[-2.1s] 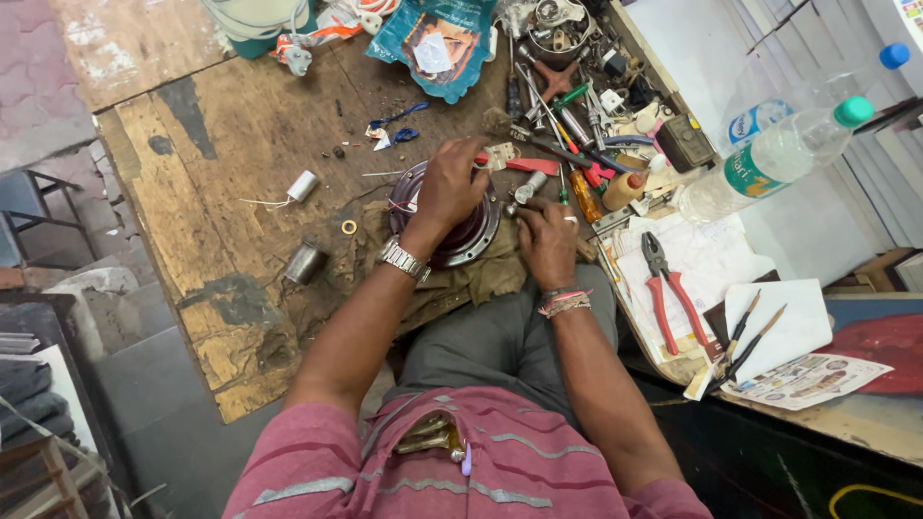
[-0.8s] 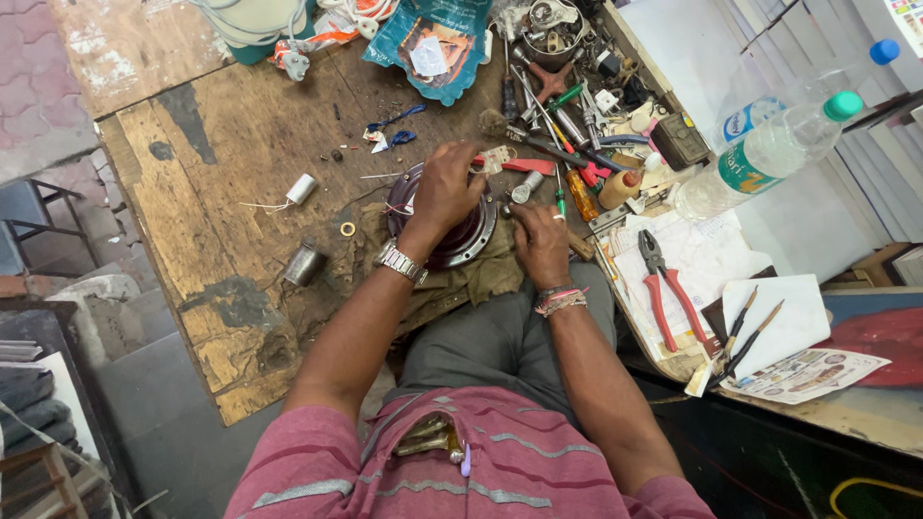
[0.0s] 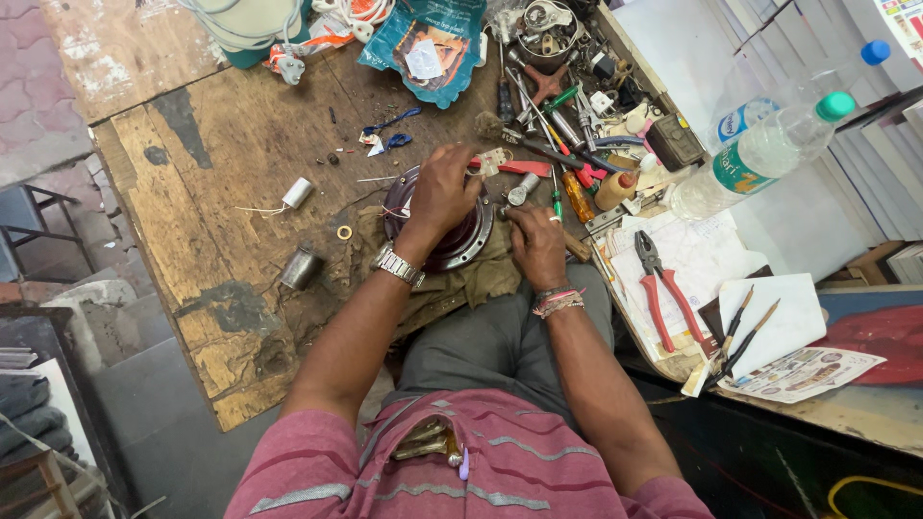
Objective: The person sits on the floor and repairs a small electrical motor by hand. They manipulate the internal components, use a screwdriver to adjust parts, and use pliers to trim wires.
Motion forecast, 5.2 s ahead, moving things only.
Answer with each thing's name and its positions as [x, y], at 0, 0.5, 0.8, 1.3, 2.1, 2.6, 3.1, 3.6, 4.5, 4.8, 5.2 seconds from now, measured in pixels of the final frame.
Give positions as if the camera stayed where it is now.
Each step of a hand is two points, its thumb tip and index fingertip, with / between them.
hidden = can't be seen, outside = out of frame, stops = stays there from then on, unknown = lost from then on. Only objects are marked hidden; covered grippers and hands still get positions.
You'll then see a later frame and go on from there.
small metal bracket with ring: [489, 161] [489, 161] [489, 159] [506, 184] [473, 134] [506, 192] [426, 107] [516, 192] [508, 177] [504, 167] [457, 120]
left hand: [480, 178]/[475, 151] [479, 177]/[475, 150] [482, 174]/[478, 149] [494, 193]/[500, 161] [473, 154]/[458, 131] [492, 206]/[503, 175] [435, 124]/[412, 108] [500, 201]/[510, 173] [500, 187]/[504, 157] [495, 177]/[495, 142] [462, 134]/[446, 112]

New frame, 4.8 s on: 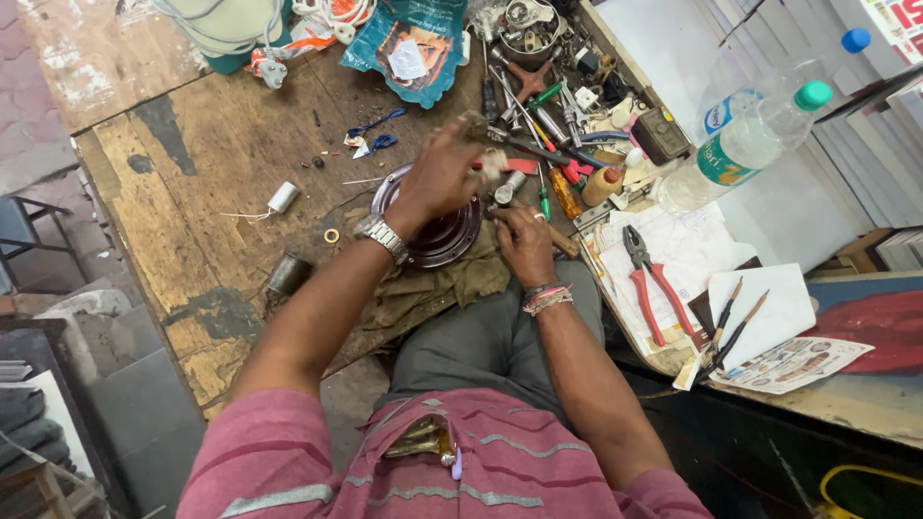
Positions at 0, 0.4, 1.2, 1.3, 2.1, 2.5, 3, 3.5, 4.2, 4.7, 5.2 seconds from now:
small metal bracket with ring: [490, 164] [441, 119] [475, 160] [475, 159] [473, 163] [473, 164] [397, 127] [382, 145] [395, 168] [405, 181] [400, 175]
left hand: [481, 175]/[480, 140] [447, 133]/[430, 111] [473, 176]/[467, 154] [472, 175]/[464, 153] [469, 177]/[462, 156] [469, 178]/[461, 156] [407, 141]/[377, 114] [386, 150]/[377, 128] [398, 179]/[389, 166] [409, 190]/[396, 174] [406, 184]/[395, 170]
right hand: [498, 223]/[494, 212] [498, 222]/[496, 211] [497, 222]/[492, 211] [497, 222]/[492, 210] [495, 220]/[491, 210] [495, 220]/[491, 210] [495, 205]/[492, 189] outside outside outside outside

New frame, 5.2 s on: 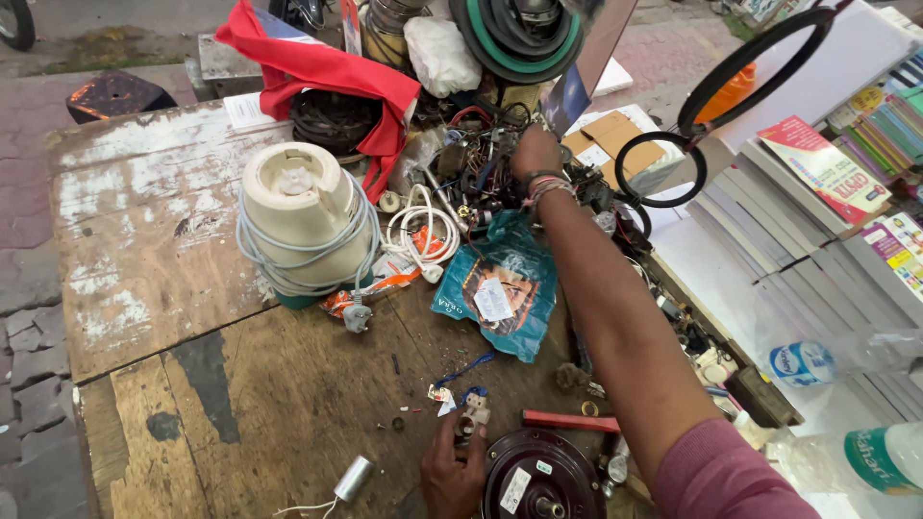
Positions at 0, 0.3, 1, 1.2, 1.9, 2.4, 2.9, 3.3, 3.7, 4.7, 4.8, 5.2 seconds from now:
small metal bracket with ring: [472, 415] [468, 406] [443, 397] [513, 420] [590, 427] [590, 425] [602, 439] stops
blue-handled wire cutter: hidden [529, 146] [652, 500] outside [614, 500] [596, 473] [591, 468] [589, 470] [593, 473] [593, 469] stops
left hand: [480, 429]/[464, 407] [474, 420]/[455, 401] [453, 416]/[432, 394] [522, 443]/[495, 405] [592, 441]/[586, 410] [588, 441]/[583, 411] [594, 459]/[597, 425] [589, 459]/[593, 428] [586, 458]/[593, 426] stops
right hand: [519, 149]/[528, 138] [533, 160]/[536, 140] outside/[657, 508] outside/[636, 505] [607, 501]/[586, 462] [590, 489]/[580, 453] [589, 490]/[578, 448] [588, 489]/[576, 450] [587, 495]/[577, 460] [588, 483]/[585, 454] [586, 484]/[580, 448] [585, 488]/[580, 445]

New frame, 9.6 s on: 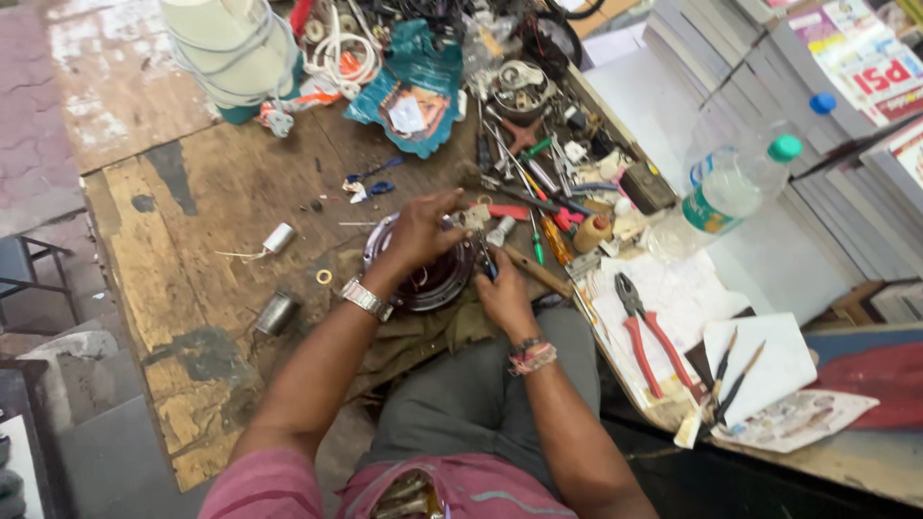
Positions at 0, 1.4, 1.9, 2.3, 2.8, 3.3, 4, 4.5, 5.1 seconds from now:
small metal bracket with ring: [470, 219] [473, 183] [473, 192] [486, 193] [477, 190] [483, 190] [481, 196] [480, 195] [473, 192]
blue-handled wire cutter: [485, 259] [487, 229] [488, 229] [499, 237] [503, 236] [500, 229] [500, 235] [497, 238] [499, 228]
left hand: [469, 232]/[465, 194] [471, 196]/[468, 167] [467, 206]/[470, 178] [478, 212]/[479, 183] [477, 201]/[480, 171] [478, 202]/[484, 172] [473, 209]/[481, 181] [473, 207]/[480, 183] [476, 204]/[475, 176]
right hand: [480, 272]/[488, 246] [481, 244]/[480, 222] [491, 249]/[496, 215] [496, 252]/[501, 222] [496, 252]/[492, 223] [493, 243]/[488, 209] [489, 254]/[485, 222] [476, 247]/[477, 239] [478, 234]/[477, 226]

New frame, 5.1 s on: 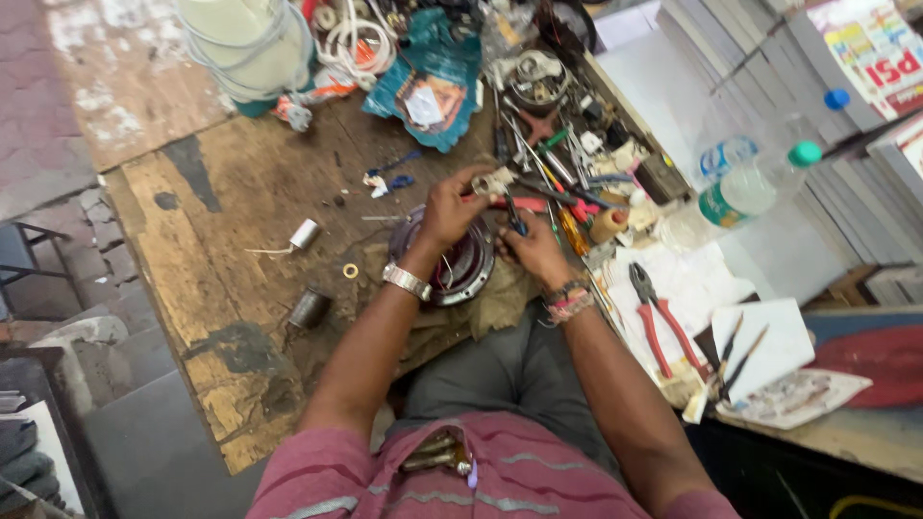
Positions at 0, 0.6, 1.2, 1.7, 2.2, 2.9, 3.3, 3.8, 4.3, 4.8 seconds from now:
small metal bracket with ring: [492, 183] [489, 183] [490, 183] [504, 203] [504, 189] [482, 174] [485, 179] [488, 180] stops
blue-handled wire cutter: [515, 218] [509, 223] [509, 222] [518, 235] [525, 227] [517, 251] [519, 250] [521, 242] [512, 223] [513, 219]
left hand: [495, 196]/[493, 167] [492, 194]/[490, 169] [492, 196]/[490, 171] [494, 215]/[503, 189] [498, 204]/[497, 177] [483, 188]/[479, 157] [486, 191]/[484, 161] [489, 194]/[485, 168] [493, 195]/[488, 168] [493, 199]/[490, 174]
right hand: [494, 224]/[494, 216] [498, 236]/[511, 227] [506, 237]/[504, 224] [531, 249]/[520, 248] [525, 239]/[516, 236] [518, 262]/[524, 250] [513, 252]/[518, 237] [511, 244]/[502, 220] [502, 247]/[500, 209] [507, 234]/[502, 209]

